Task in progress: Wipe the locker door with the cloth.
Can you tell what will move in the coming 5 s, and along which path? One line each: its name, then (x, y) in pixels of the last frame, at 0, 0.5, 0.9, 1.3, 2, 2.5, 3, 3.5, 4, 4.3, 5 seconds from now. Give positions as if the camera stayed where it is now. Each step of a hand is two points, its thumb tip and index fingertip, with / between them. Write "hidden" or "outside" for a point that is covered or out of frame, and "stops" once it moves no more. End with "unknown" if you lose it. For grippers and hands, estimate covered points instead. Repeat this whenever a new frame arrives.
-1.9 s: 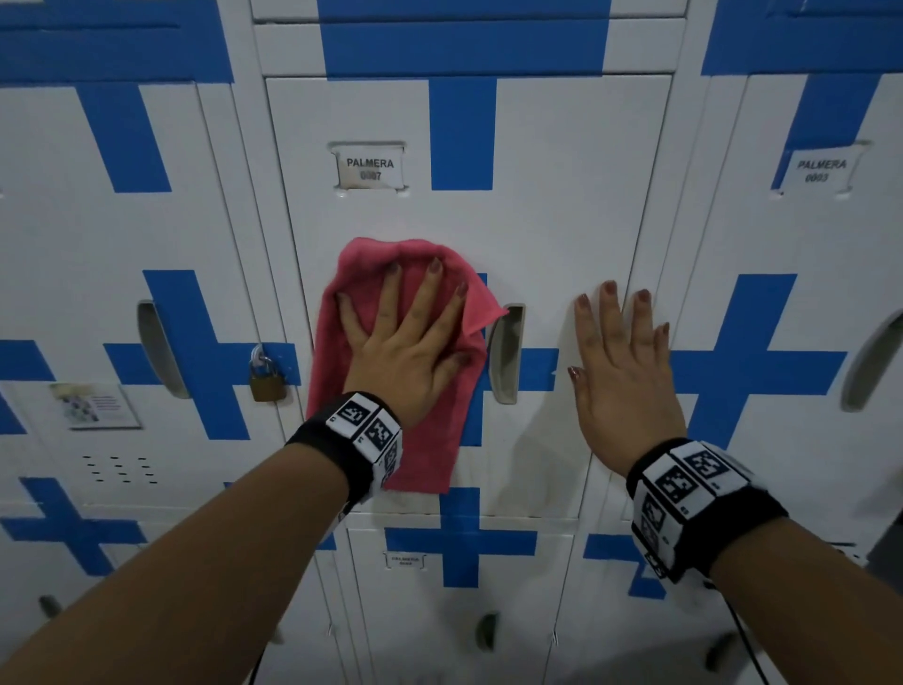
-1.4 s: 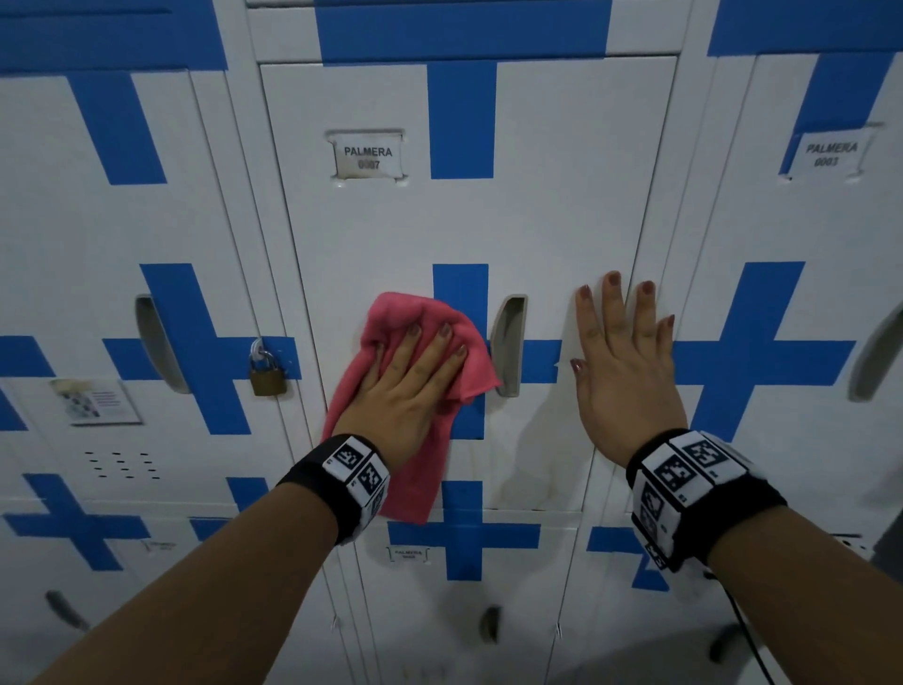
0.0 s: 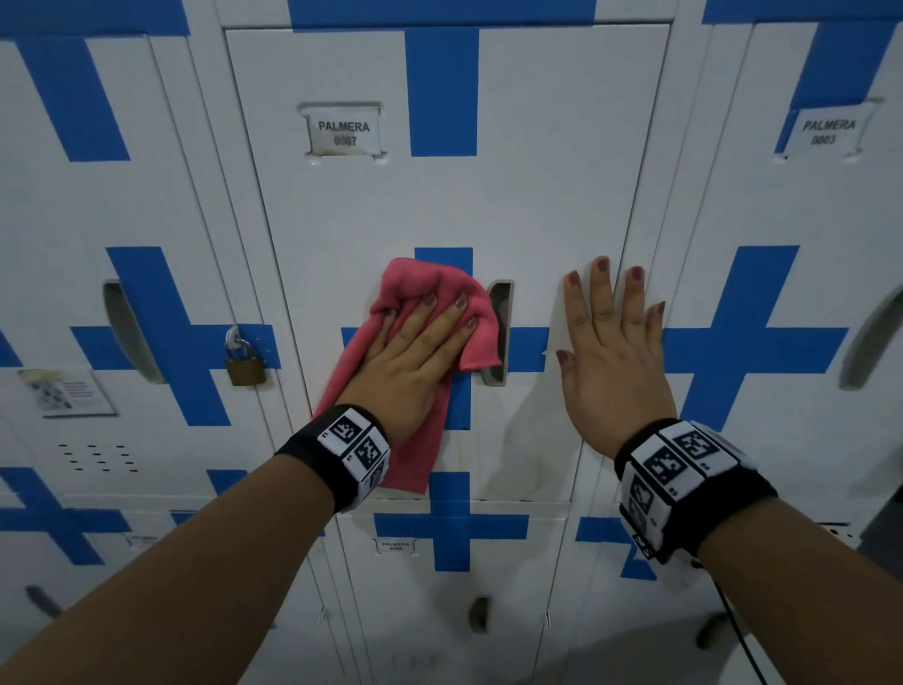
pink cloth: (419, 346) (405, 399) (358, 425) (374, 397) (356, 460) (366, 411) (405, 458) (371, 484) (360, 447) (383, 429) (353, 512)
left hand: (430, 369)/(466, 312) (417, 423)/(459, 381) (375, 443)/(404, 392) (409, 409)/(423, 346) (335, 525)/(403, 434) (384, 447)/(407, 359) (386, 520)/(448, 436) (344, 549)/(423, 482) (340, 509)/(398, 417) (394, 465)/(422, 400) (275, 595)/(385, 496)

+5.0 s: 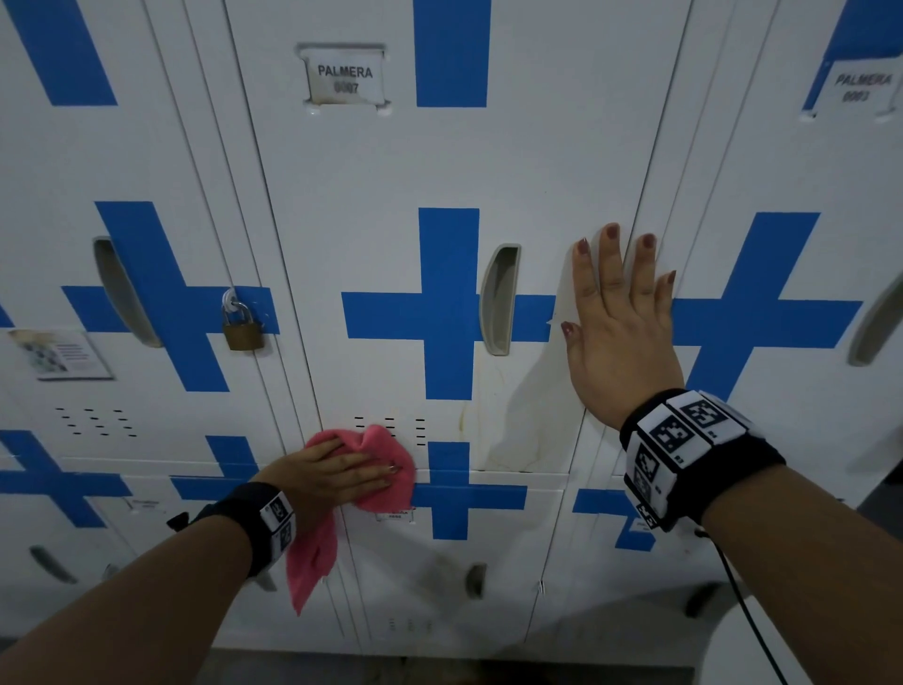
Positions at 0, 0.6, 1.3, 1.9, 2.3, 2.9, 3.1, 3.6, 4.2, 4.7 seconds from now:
pink cloth: (353, 480) (410, 450) (371, 478) (334, 492) (418, 545) (518, 499) (539, 565) (618, 332) (580, 346) (569, 410)
left hand: (276, 558)/(385, 465) (386, 503)/(454, 441) (281, 556)/(395, 460) (314, 533)/(372, 472) (410, 470)/(423, 468) (517, 408)/(527, 422) (528, 412)/(534, 439) (417, 342)/(433, 318) (428, 351)/(426, 279) (427, 351)/(426, 281)
right hand: (573, 320)/(588, 243) (573, 319)/(587, 243) (573, 320)/(587, 243) (581, 321)/(595, 247) (517, 440)/(507, 402) (466, 553)/(508, 440) (518, 503)/(513, 439) (624, 325)/(657, 251) (516, 367)/(537, 295) (493, 468)/(521, 373)

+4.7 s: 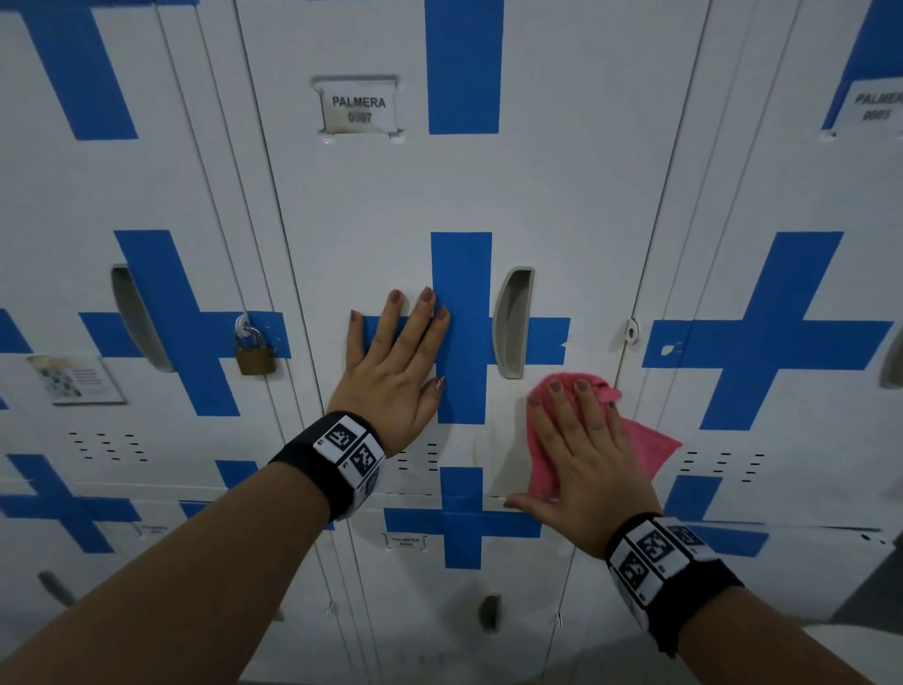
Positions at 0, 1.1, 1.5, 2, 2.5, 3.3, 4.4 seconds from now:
pink cloth: (586, 435) (596, 464) (550, 432) (566, 456) (504, 419) (575, 451) (541, 448)
right hand: (508, 495)/(535, 396) (594, 527)/(567, 431) (526, 461)/(515, 379) (551, 491)/(515, 428) (491, 447)/(456, 378) (531, 512)/(556, 387) (510, 493)/(488, 401)

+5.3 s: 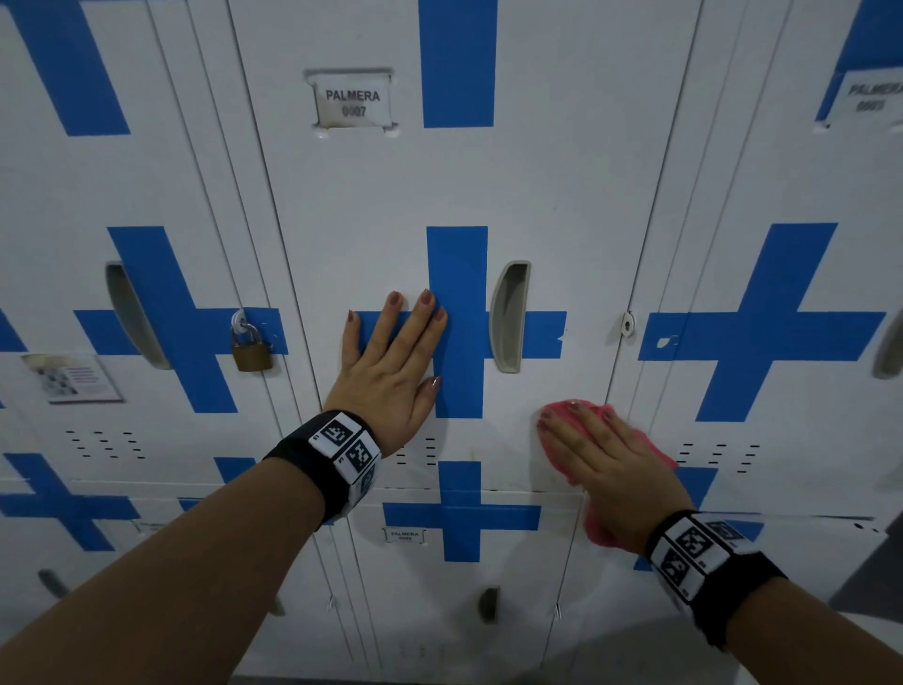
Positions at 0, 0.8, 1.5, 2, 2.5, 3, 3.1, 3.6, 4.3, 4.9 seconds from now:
pink cloth: (595, 452) (551, 359) (569, 439) (536, 475) (535, 349) (530, 401) (534, 412) (550, 440) (538, 440) (525, 463)
right hand: (601, 508)/(541, 420) (501, 354)/(533, 271) (561, 483)/(516, 402) (520, 502)/(490, 417) (492, 351)/(485, 274) (506, 433)/(478, 357) (511, 444)/(481, 367) (536, 506)/(499, 405) (514, 501)/(494, 392) (514, 509)/(458, 456)

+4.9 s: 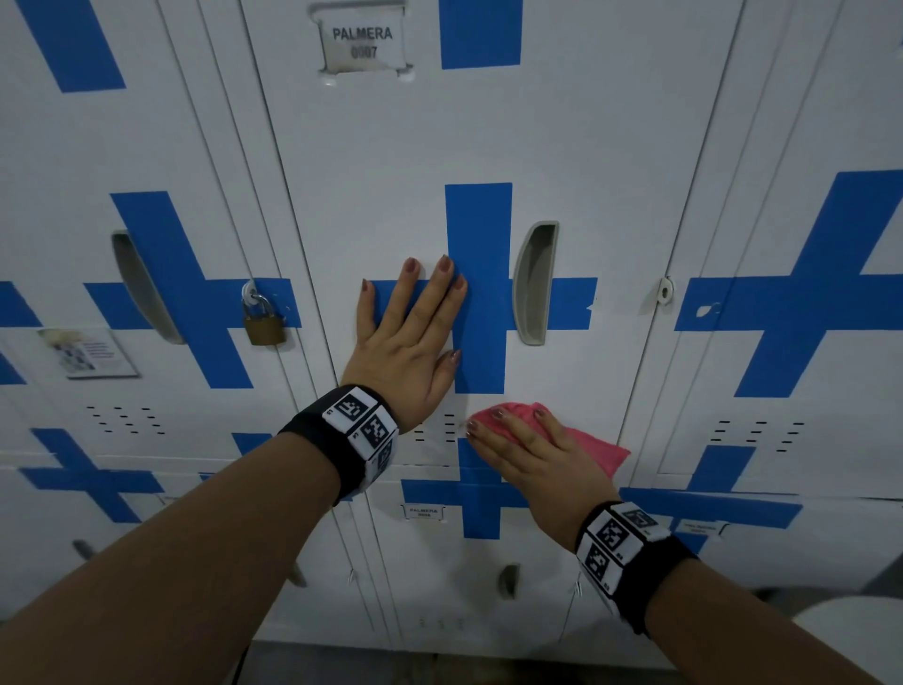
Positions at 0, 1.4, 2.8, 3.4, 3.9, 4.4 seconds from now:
pink cloth: (547, 441) (518, 442) (581, 453) (611, 467) (648, 476) (597, 473)
right hand: (536, 487)/(478, 433) (491, 476)/(440, 434) (572, 499)/(527, 424) (624, 527)/(556, 469) (661, 545)/(598, 473) (589, 520)/(544, 471)

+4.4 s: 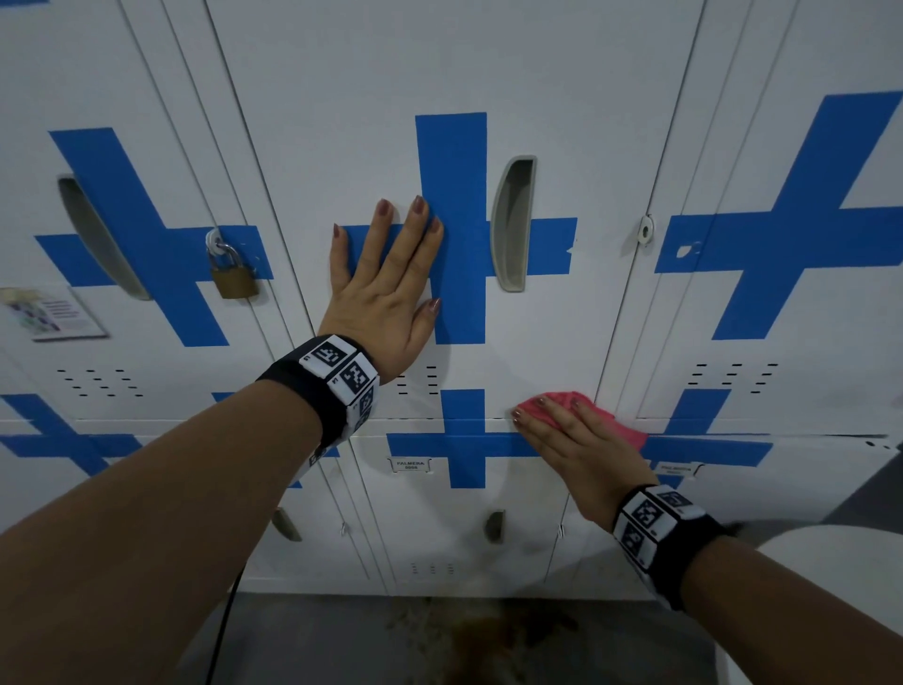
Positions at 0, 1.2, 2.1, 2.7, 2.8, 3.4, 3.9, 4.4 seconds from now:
pink cloth: (578, 419) (565, 353) (470, 429) (471, 426) (479, 425) (543, 427) (599, 433) (491, 431)
right hand: (570, 464)/(527, 420) (521, 371)/(506, 332) (451, 465)/(406, 424) (461, 472)/(424, 427) (472, 471)/(433, 426) (545, 469)/(504, 429) (618, 504)/(559, 433) (478, 478)/(440, 428)

